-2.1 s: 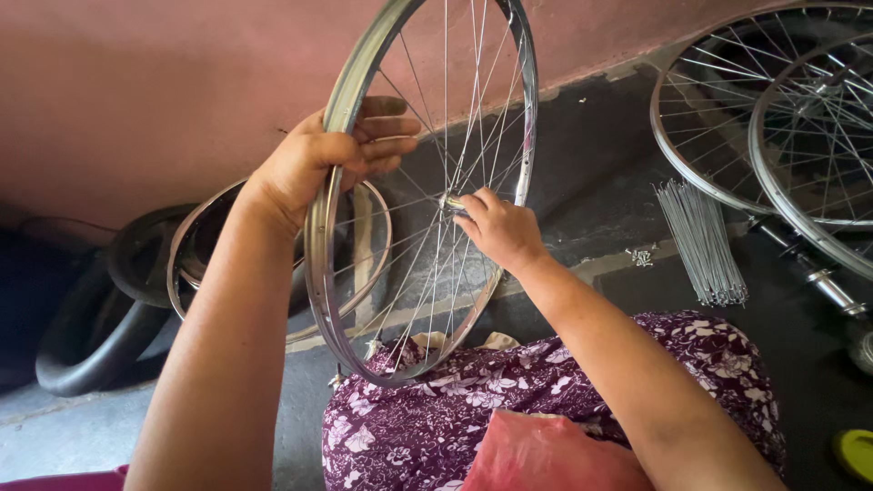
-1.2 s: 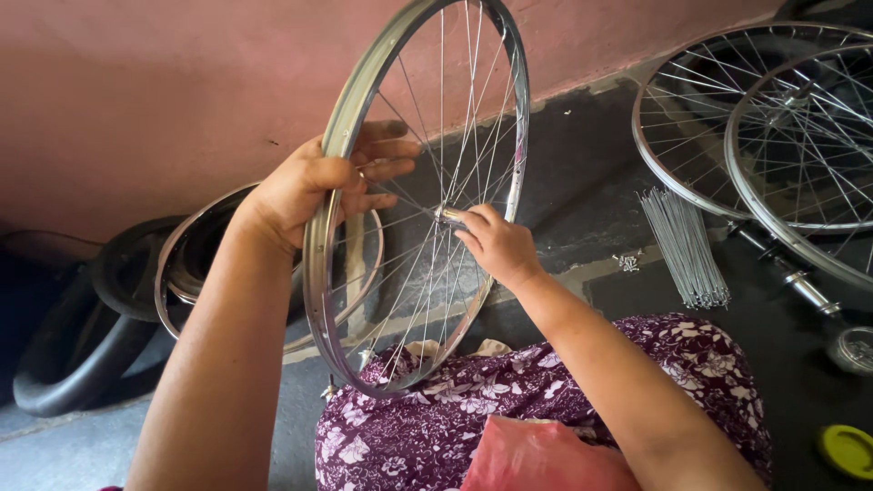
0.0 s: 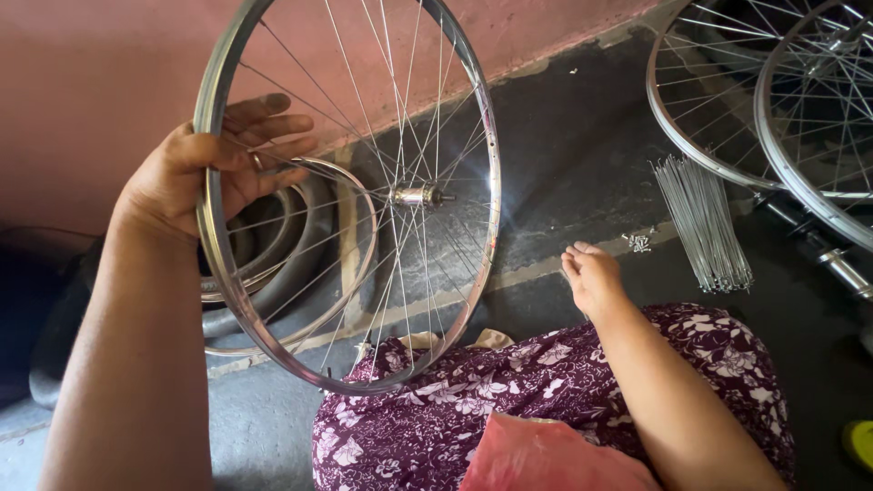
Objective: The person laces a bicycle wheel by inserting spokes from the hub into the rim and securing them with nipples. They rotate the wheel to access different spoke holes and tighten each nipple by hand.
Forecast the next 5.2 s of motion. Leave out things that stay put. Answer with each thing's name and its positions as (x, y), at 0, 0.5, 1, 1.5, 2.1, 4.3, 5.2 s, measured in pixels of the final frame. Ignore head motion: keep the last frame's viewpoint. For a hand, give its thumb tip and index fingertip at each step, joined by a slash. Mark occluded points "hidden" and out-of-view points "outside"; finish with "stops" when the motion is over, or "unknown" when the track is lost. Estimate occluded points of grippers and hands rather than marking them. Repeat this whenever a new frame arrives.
partly laced silver bicycle wheel: (390, 192) (395, 193) (395, 194) (388, 197) (396, 196) (439, 153) (431, 162)
left hand: (238, 164)/(281, 107) (248, 158)/(301, 102) (247, 163)/(296, 106) (237, 169)/(283, 112) (241, 167)/(297, 111) (345, 20)/(367, 5) (330, 53)/(347, 45)
right hand: (569, 242)/(567, 230) (568, 245)/(573, 230) (566, 238)/(574, 239) (562, 239)/(568, 239) (565, 244)/(565, 238) (555, 253)/(554, 248) (557, 250)/(555, 245)

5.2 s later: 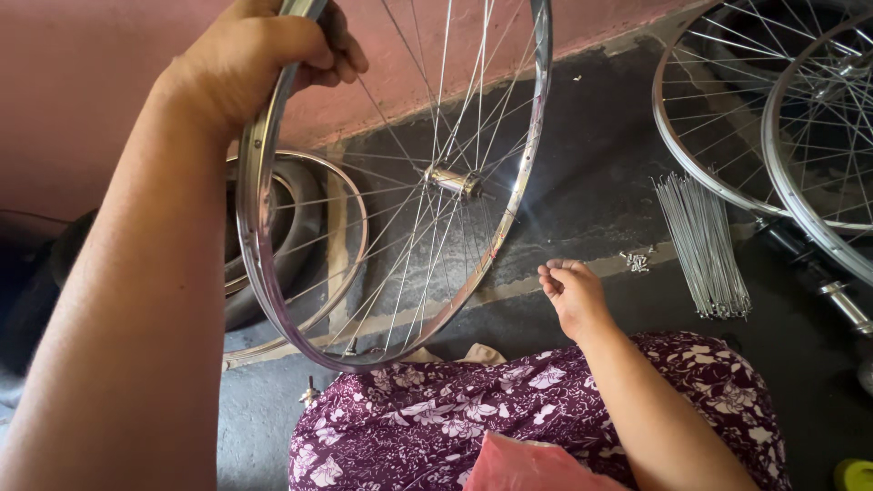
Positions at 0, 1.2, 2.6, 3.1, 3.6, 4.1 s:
partly laced silver bicycle wheel: (427, 176) (404, 234) (428, 242) (422, 244) stops
left hand: (320, 52)/(339, 44) (398, 186)/(385, 126) (447, 347)/(464, 316) (453, 337)/(440, 333) (453, 336)/(432, 334) (450, 343)/(430, 335)
right hand: (552, 265)/(551, 259) (583, 289)/(579, 285) (489, 481)/(484, 474) stops

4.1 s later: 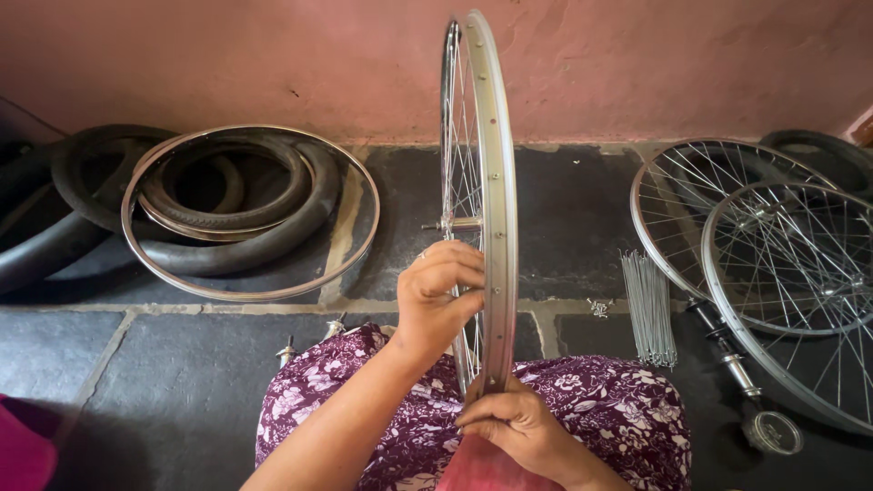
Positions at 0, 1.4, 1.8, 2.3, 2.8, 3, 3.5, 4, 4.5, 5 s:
left hand: (487, 294)/(480, 280) (486, 296)/(485, 284) (489, 296)/(495, 286) (486, 288)/(503, 275) (489, 292)/(504, 277) (494, 294)/(507, 287) (491, 301)/(503, 291) (492, 297)/(510, 298) (492, 299)/(509, 295) (489, 256)/(494, 244)

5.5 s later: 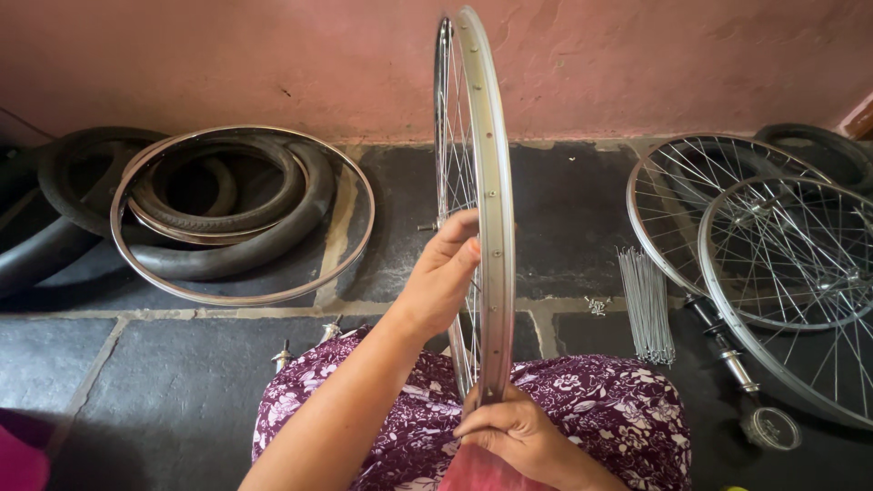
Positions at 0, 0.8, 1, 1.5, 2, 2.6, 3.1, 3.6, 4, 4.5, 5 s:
partly laced silver bicycle wheel: (472, 214) (464, 214) (449, 214) (443, 186) (452, 176) (474, 178) (454, 179) (460, 188) (462, 185) (450, 192) (437, 206)
left hand: (485, 247)/(501, 235) (451, 221)/(466, 204) (453, 234)/(436, 191) (352, 130)/(362, 90) (379, 86)/(388, 54) (427, 97)/(420, 48) (422, 90)/(386, 63) (433, 121)/(409, 89) (435, 162)/(411, 112) (402, 199)/(381, 140) (401, 251)/(401, 202)
right hand: (464, 444)/(461, 437) (445, 448)/(443, 442) (438, 446)/(435, 437) (572, 310)/(573, 314) (628, 322)/(631, 320) (468, 262)/(465, 233) (454, 214)/(446, 192) (432, 204)/(424, 183) (455, 185)/(461, 181) (445, 149)/(439, 139) (413, 221)/(407, 212)

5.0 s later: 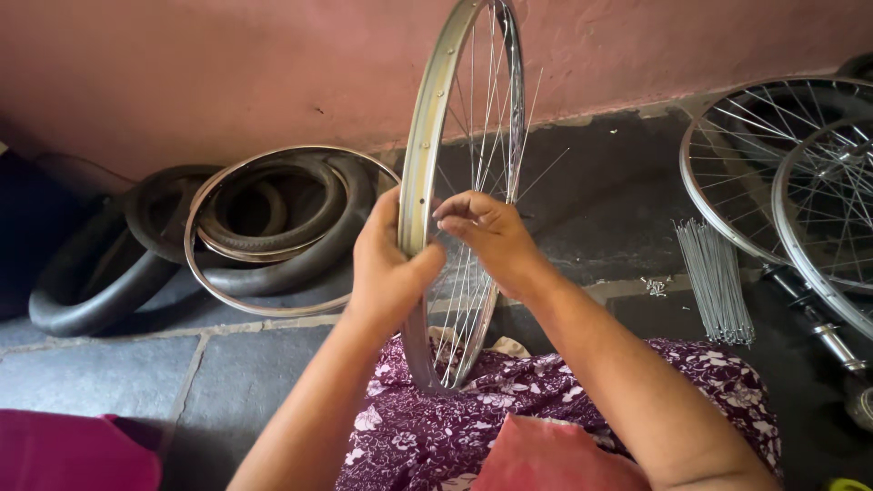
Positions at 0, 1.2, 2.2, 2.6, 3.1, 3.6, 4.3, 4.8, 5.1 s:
partly laced silver bicycle wheel: (465, 205) (494, 181) (492, 182) (490, 185) (498, 183) (504, 190) (495, 219) (532, 210) (510, 215)
left hand: (434, 254)/(429, 205) (407, 301)/(418, 243) (400, 311)/(408, 249) (390, 313)/(402, 254) (420, 314)/(430, 254) (528, 324)/(517, 287) (561, 314)/(567, 317) (577, 313)/(583, 310) (563, 316)/(567, 312)
right hand: (444, 222)/(437, 214) (636, 284)/(632, 285) (636, 276)/(632, 278) (630, 280)/(627, 281) (576, 267)/(579, 268) (496, 411)/(486, 403) (548, 426)/(542, 413) (555, 427)/(549, 414) (555, 430)/(549, 418)

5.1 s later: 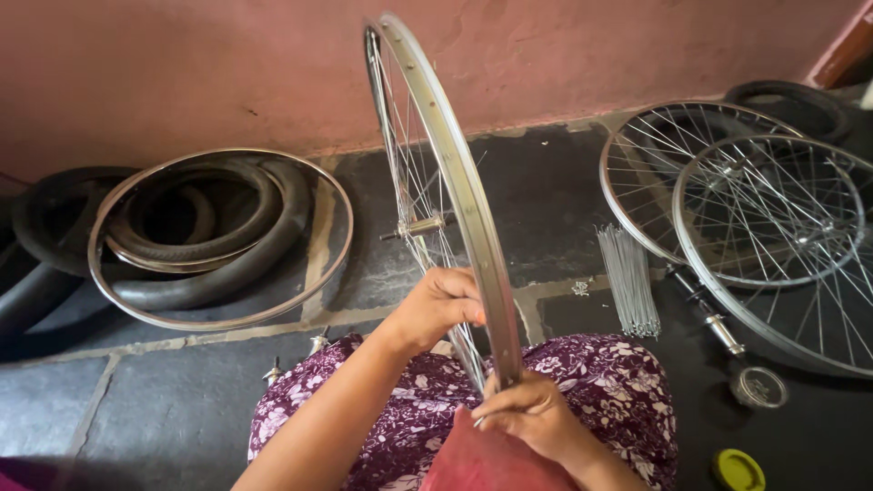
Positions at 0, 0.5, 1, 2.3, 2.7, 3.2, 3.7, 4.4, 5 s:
partly laced silver bicycle wheel: (438, 221) (433, 223) (434, 222) (431, 223) (426, 224) (427, 224) (428, 224) (427, 224) (420, 224)
small silver spoke nipple: (479, 423) (559, 333) hidden hidden hidden hidden hidden hidden hidden
left hand: (487, 317)/(491, 313) (493, 304)/(500, 309) (494, 300)/(502, 302) (491, 300)/(502, 301) (487, 310)/(502, 299) (484, 312)/(499, 297) (490, 306)/(506, 299) (487, 307)/(504, 304) (485, 313)/(499, 300)
right hand: (483, 428)/(477, 417) (564, 341)/(562, 327) (515, 313)/(508, 299) (507, 309)/(507, 300) (511, 327)/(502, 308) (515, 331)/(501, 310) (516, 332)/(503, 310) (538, 371)/(630, 316) unknown

